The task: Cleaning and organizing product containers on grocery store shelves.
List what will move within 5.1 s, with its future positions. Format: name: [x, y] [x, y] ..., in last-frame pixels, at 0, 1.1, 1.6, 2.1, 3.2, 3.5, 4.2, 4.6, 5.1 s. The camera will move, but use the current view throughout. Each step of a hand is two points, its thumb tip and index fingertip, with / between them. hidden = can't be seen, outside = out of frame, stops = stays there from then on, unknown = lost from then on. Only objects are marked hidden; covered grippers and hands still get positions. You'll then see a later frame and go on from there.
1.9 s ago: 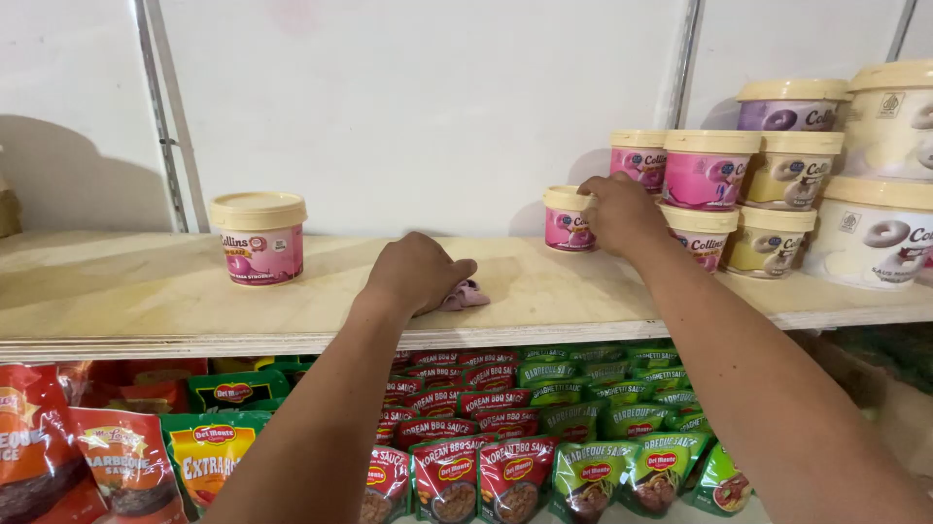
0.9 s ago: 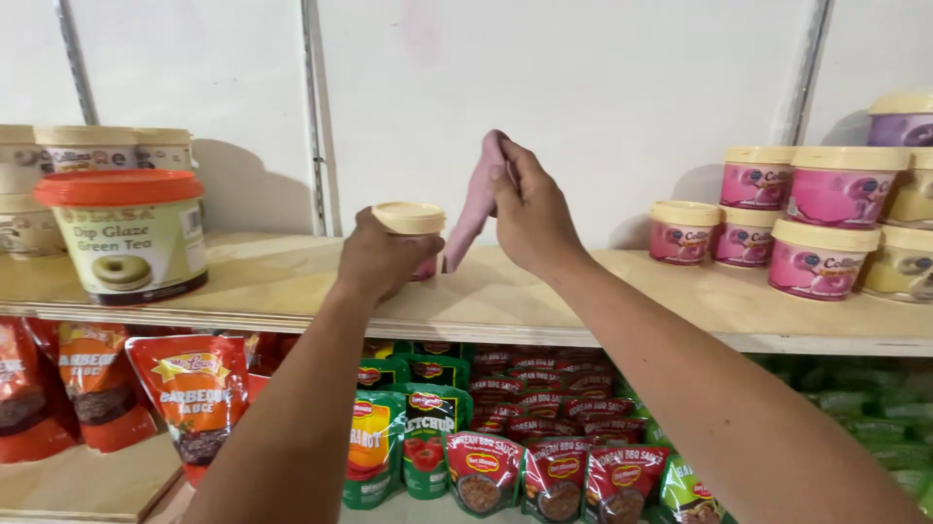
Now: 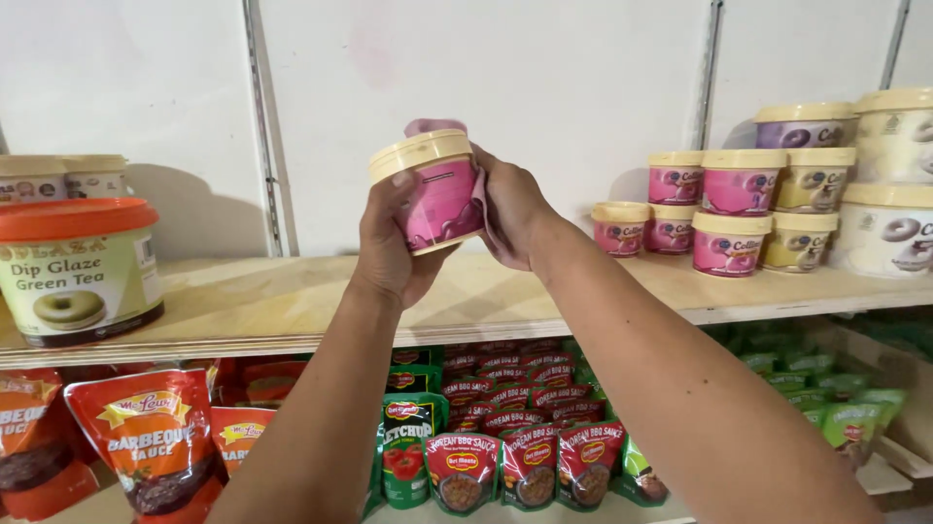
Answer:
pink-purple cleaning cloth: [487, 204] [629, 262] [621, 264] hidden hidden hidden hidden hidden hidden
small pink Collins tub: [433, 192] [652, 235] [657, 244] [634, 164] [615, 179] stops
left hand: [409, 175]/[446, 157] [644, 222]/[613, 187] [636, 264]/[606, 260] [635, 283]/[595, 283] [629, 281]/[588, 276] stops
right hand: [472, 141]/[435, 153] [673, 224]/[698, 207] [678, 245]/[693, 213] [665, 160]/[680, 134] [658, 170]/[642, 156] [641, 177]/[630, 154] [658, 195]/[646, 153] [658, 184]/[649, 152] [658, 180]/[653, 151]

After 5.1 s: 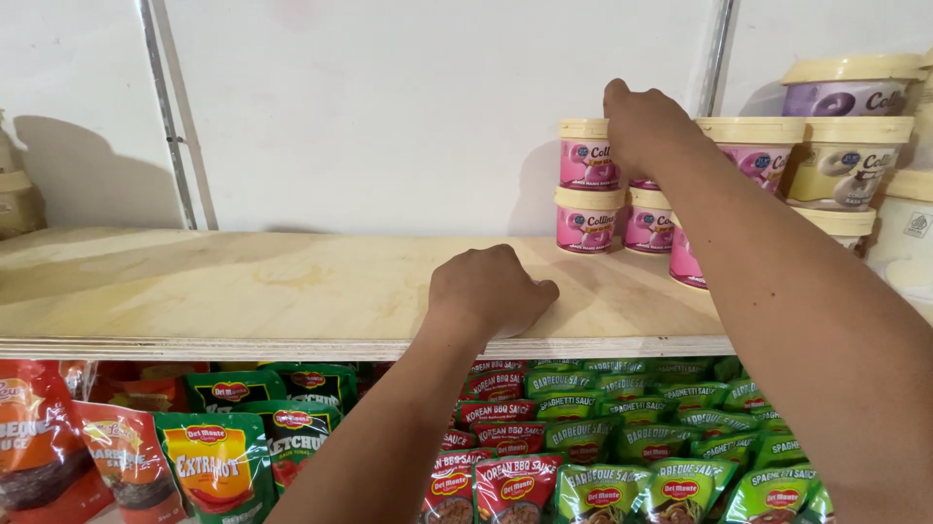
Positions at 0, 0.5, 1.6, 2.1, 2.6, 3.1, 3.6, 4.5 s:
pink-purple cleaning cloth: hidden [509, 309] [491, 289] [225, 270] [5, 298] [2, 300] outside [23, 287]
left hand: [546, 290]/[504, 283] [530, 266]/[507, 288] [404, 275]/[372, 289] outside outside outside outside outside
right hand: [627, 155]/[623, 115] [544, 197]/[530, 134] [506, 298]/[528, 284] [222, 271]/[227, 286] outside/[43, 310] outside/[38, 316] outside/[33, 321] outside/[55, 320]

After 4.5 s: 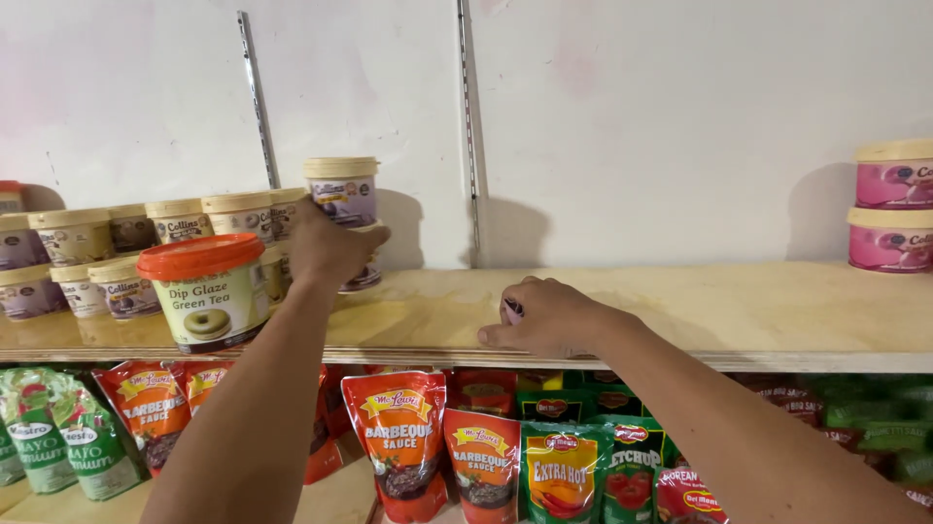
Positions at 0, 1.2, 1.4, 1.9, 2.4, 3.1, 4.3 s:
pink-purple cleaning cloth: [513, 310] [464, 282] [456, 283] [451, 281] [447, 281] [514, 317] outside
small purple Collins tub: [343, 192] [425, 215] [422, 211] [417, 213] [414, 213] [432, 217] [432, 217]
small purple Collins tub: [359, 259] [427, 282] [425, 279] [421, 281] [418, 283] [433, 288] [433, 288]
small white Collins tub: [342, 205] [342, 205] [342, 205] [334, 211] [330, 180] [444, 27] [855, 180]
small yellow-tan Collins tub: [347, 261] [347, 261] [347, 261] [343, 260] [346, 236] [473, 120] [681, 275]
left hand: [383, 231]/[319, 207] [374, 222]/[318, 176] [369, 224]/[304, 167] [361, 238]/[283, 183] [362, 211]/[270, 152] [483, 71]/outside outside/[809, 158]
right hand: [482, 341]/[525, 334] [421, 303]/[470, 260] [423, 319]/[461, 252] [403, 308]/[457, 260] [395, 304]/[450, 266] [528, 314]/[522, 307] outside/[887, 138]

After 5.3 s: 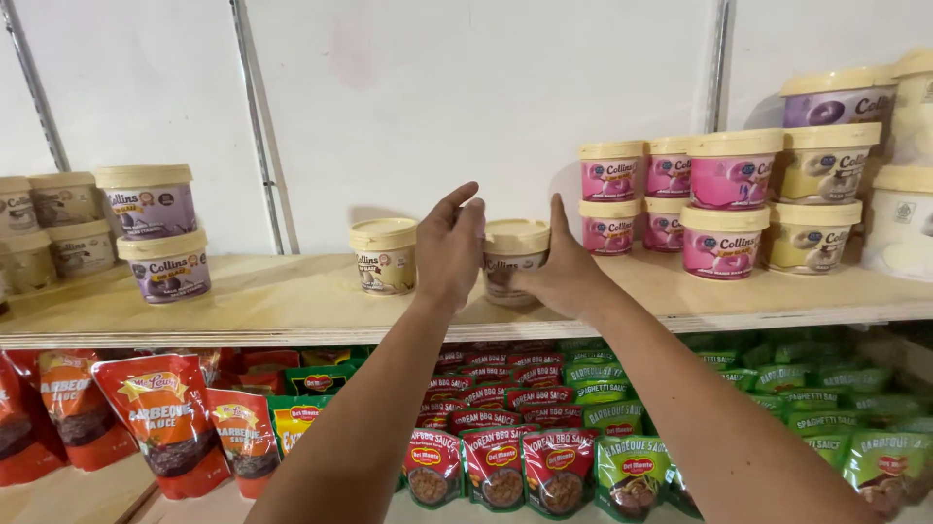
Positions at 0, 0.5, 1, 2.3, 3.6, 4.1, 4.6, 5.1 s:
pink-purple cleaning cloth: [475, 215] [469, 207] [462, 199] [533, 211] [542, 254] [586, 243] [604, 253] [609, 255]
small white Collins tub: [515, 261] [502, 281] [511, 254] [532, 255] [582, 255] [641, 247] [644, 245] [649, 244]
left hand: [474, 206]/[470, 183] [555, 203]/[535, 185] [464, 190]/[461, 194] [541, 205]/[532, 216] [550, 274]/[537, 284] [610, 281]/[601, 278] [620, 281]/[594, 279] [621, 276]/[600, 278]
right hand: [492, 263]/[569, 197] [489, 270]/[573, 198] [495, 258]/[573, 205] [514, 263]/[542, 207] [572, 251]/[600, 227] [662, 242]/[660, 223] [648, 242]/[648, 217] [671, 241]/[656, 218]

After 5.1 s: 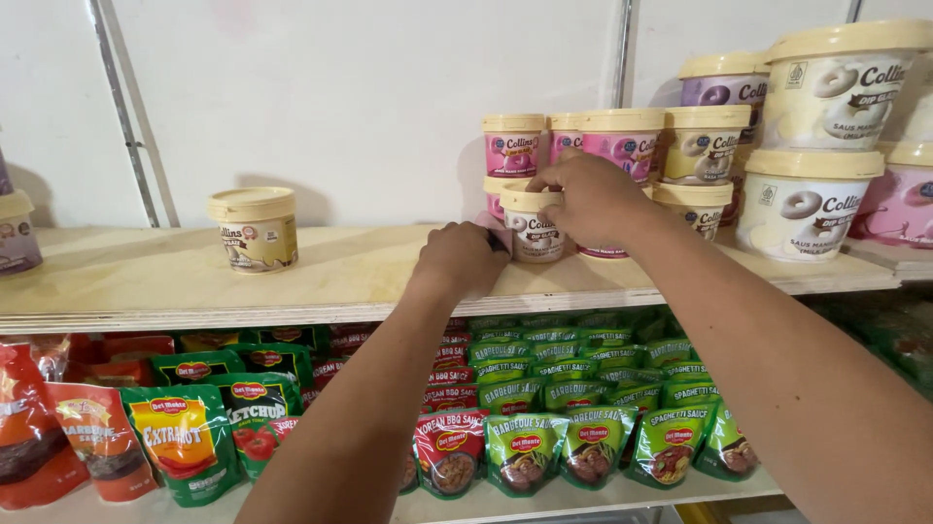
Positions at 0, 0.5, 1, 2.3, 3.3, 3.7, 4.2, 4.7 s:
pink-purple cleaning cloth: [493, 231] [435, 173] [233, 185] hidden [152, 174] [136, 171] [205, 206] [346, 279]
small yellow-tan Collins tub: [255, 229] [255, 229] [255, 229] [216, 204] [219, 220] [217, 218] [299, 209] [461, 144]
left hand: [503, 253]/[485, 255] [446, 185]/[425, 201] [243, 201]/[232, 194] [136, 162]/[195, 181] [128, 162]/[190, 172] [172, 161]/[177, 198] [166, 172]/[193, 206] [326, 240]/[334, 217]
right hand: [548, 217]/[536, 193] [484, 175]/[495, 144] [252, 264]/[285, 184] [166, 244]/[256, 187] [185, 255]/[230, 150] [188, 244]/[294, 148] [248, 234]/[319, 159] [420, 157]/[478, 106]

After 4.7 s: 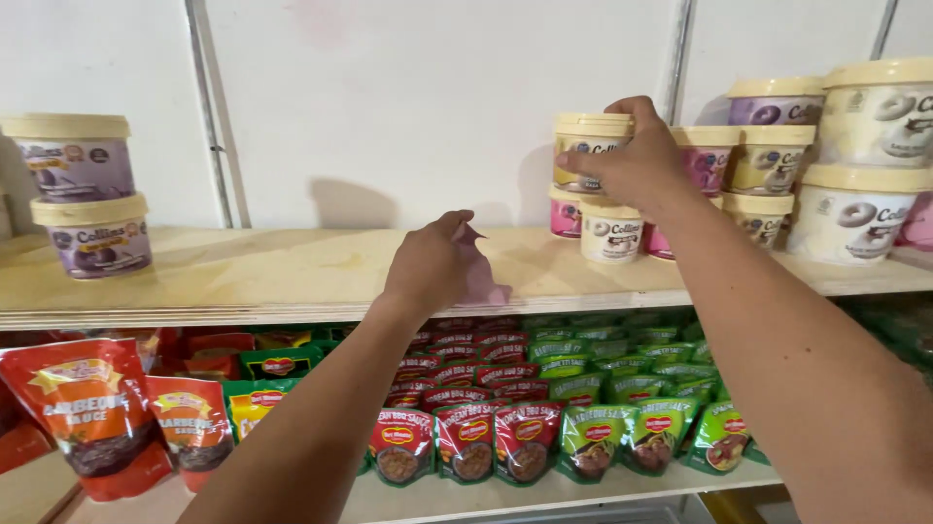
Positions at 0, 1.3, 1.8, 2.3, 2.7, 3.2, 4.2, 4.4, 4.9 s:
pink-purple cleaning cloth: [478, 272] hidden hidden hidden [370, 259] [182, 259] [166, 273] stops
small purple Collins tub: [73, 156] [73, 156] [73, 156] [73, 156] [73, 156] [122, 148] [125, 203] [123, 220] [224, 194]
small purple Collins tub: [96, 236] [96, 236] [96, 236] [96, 236] [96, 236] [142, 231] [66, 171] [68, 171] [75, 176]
small yellow-tan Collins tub: [590, 151] [633, 161] [618, 162] stops
left hand: [466, 236]/[466, 216] [656, 253]/[602, 241] [649, 268]/[595, 254] [462, 224]/[449, 251] [99, 175]/outside [118, 213]/[46, 154] [32, 207]/outside [13, 216]/outside [33, 190]/[20, 177]
right hand: [561, 162]/[608, 117] [652, 152]/[647, 127] [653, 133]/[660, 99] [465, 272]/[464, 214] [363, 255]/[369, 261] [199, 232]/[211, 214] [126, 251]/[105, 159] [152, 247]/[93, 188] [195, 225]/[270, 181]

